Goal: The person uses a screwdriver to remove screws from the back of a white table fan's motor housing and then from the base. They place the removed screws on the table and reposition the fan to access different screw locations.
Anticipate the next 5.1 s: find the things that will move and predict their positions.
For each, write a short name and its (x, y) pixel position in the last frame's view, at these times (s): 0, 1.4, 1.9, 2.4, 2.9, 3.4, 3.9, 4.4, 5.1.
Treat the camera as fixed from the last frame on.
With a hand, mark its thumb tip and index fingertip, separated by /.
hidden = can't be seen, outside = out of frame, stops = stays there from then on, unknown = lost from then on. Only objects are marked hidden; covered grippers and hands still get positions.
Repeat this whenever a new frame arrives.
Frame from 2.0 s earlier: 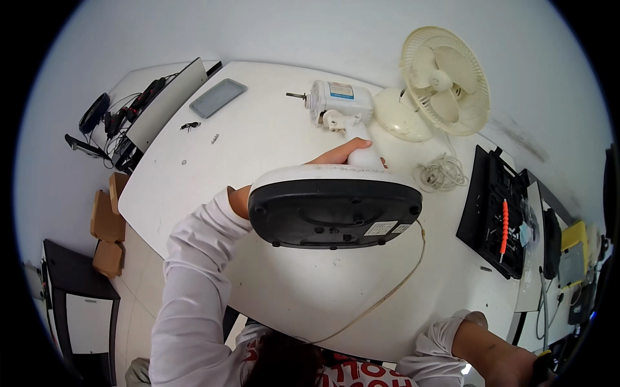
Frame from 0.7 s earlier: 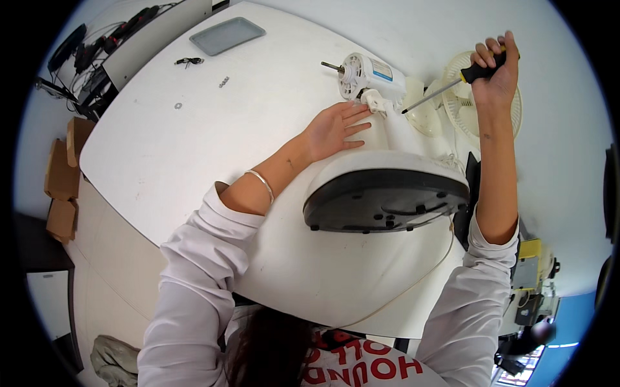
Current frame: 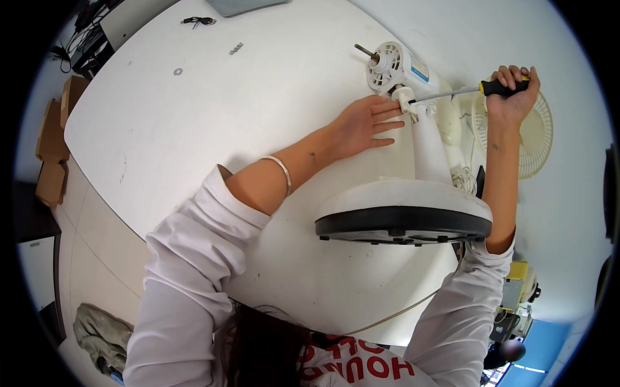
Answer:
black and yellow screwdriver: (487, 88) (476, 63) (479, 71) (483, 81) (480, 73) stops
right hand: (530, 68)/(524, 74) (520, 36)/(512, 22) (516, 50)/(518, 35) (516, 62)/(524, 49) (519, 58)/(517, 35) (522, 66)/(521, 47) (522, 69)/(522, 50) (525, 61)/(520, 39) (518, 54)/(518, 39)

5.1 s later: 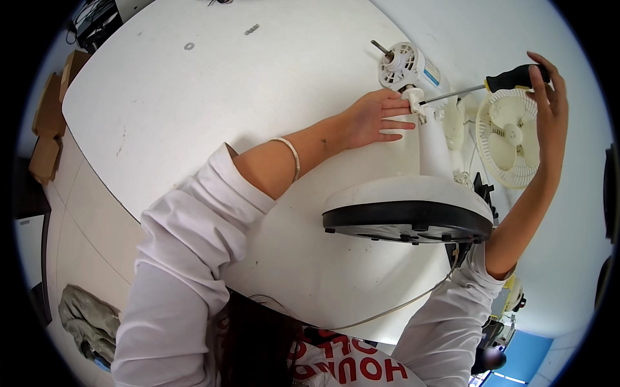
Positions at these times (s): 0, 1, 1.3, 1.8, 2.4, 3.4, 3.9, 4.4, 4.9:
white table fan body with black base: (421, 185) (421, 184) (421, 184) (421, 184) (422, 187) (421, 185) (420, 184) (431, 190) (436, 191)
black and yellow screwdriver: (493, 84) (494, 88) (492, 84) (493, 88) (493, 83) (494, 89) (494, 88) (496, 89) (497, 98)
right hand: (529, 68)/(530, 54) (531, 78)/(536, 60) (526, 77)/(531, 58) (542, 72)/(539, 60) (534, 75)/(534, 56) (537, 81)/(536, 63) (536, 77)/(537, 62) (528, 79)/(535, 67) (529, 94)/(543, 79)

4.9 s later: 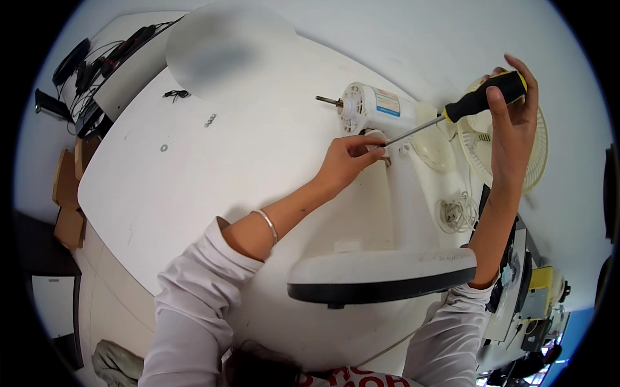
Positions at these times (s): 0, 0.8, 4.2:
black and yellow screwdriver: (457, 110) (472, 121) (549, 348)
left hand: (383, 153)/(383, 146) (371, 155)/(372, 149) (246, 164)/(253, 148)
right hand: (491, 89)/(504, 59) (492, 122)/(515, 86) unknown

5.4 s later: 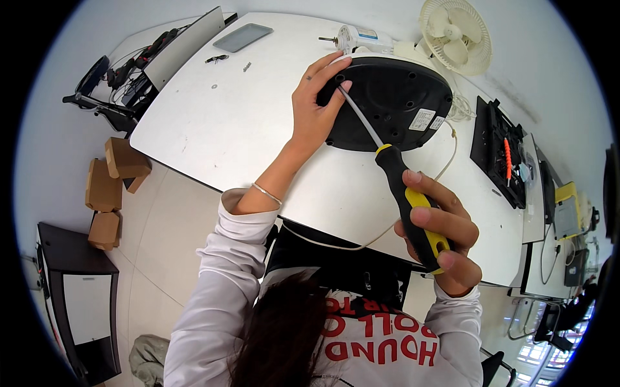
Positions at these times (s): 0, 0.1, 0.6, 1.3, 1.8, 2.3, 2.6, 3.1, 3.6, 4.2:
white table fan body with black base: (385, 95) (384, 94) (385, 96) (383, 95) (389, 81) (390, 71) (392, 71) (390, 72) (391, 77) (393, 78)
black and yellow screwdriver: (395, 172) (395, 172) (382, 165) (363, 169) (377, 148) (371, 124) (371, 125) (372, 120) (374, 136) (387, 121)
left hand: (348, 84)/(349, 61) (347, 84)/(349, 60) (341, 83)/(348, 61) (352, 87)/(342, 57) (355, 65)/(345, 38) (353, 48)/(342, 23) (352, 46)/(341, 22) (355, 51)/(341, 25) (356, 56)/(345, 31) (360, 60)/(348, 35)
right hand: (390, 221)/(438, 250) (390, 227)/(436, 252) (376, 243)/(395, 232) (340, 228)/(329, 250) (354, 194)/(353, 197) (356, 176)/(357, 174) (348, 184)/(346, 182) (345, 179)/(338, 157) (352, 194)/(356, 185) (358, 202)/(364, 196)

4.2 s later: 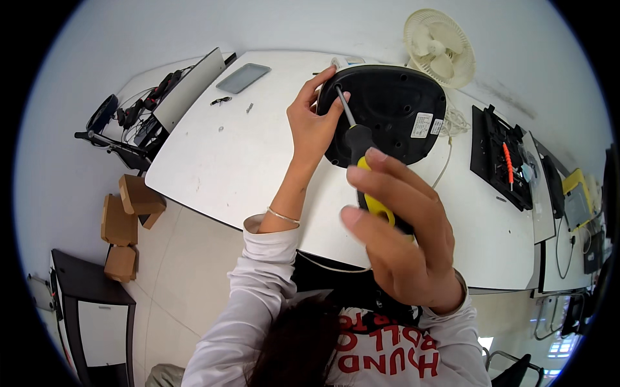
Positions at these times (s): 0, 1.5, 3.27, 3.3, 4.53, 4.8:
black and yellow screwdriver: (364, 157) (383, 166) (384, 182) (386, 182) (386, 177) (390, 183)
left hand: (348, 95)/(334, 72) (349, 98)/(336, 74) (350, 101)/(342, 77) stops
right hand: (349, 229)/(346, 224) (376, 220)/(373, 211) (366, 226)/(382, 227) (368, 227)/(384, 230) (360, 240)/(404, 236) (367, 229)/(405, 238)

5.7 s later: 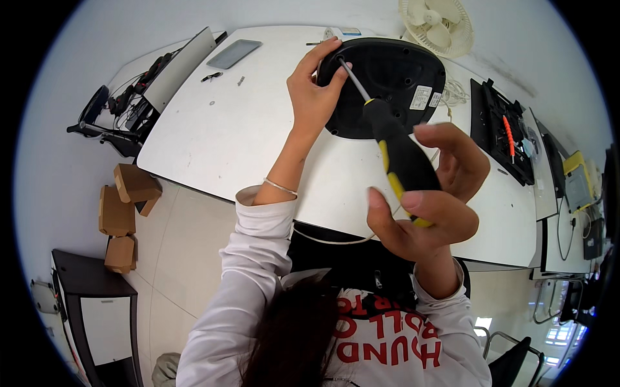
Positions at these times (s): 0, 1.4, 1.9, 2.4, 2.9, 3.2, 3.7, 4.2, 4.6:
black and yellow screwdriver: (393, 141) (388, 137) (387, 134) (377, 142) (373, 145) (373, 147) (375, 156) (380, 149) (370, 138)
right hand: (363, 193)/(378, 187) (360, 205)/(381, 199) (371, 193)/(388, 195) (365, 204)/(372, 196) (364, 216)/(373, 212) (363, 216)/(372, 219) (340, 214)/(381, 195) (357, 208)/(393, 199) (355, 210)/(369, 210)

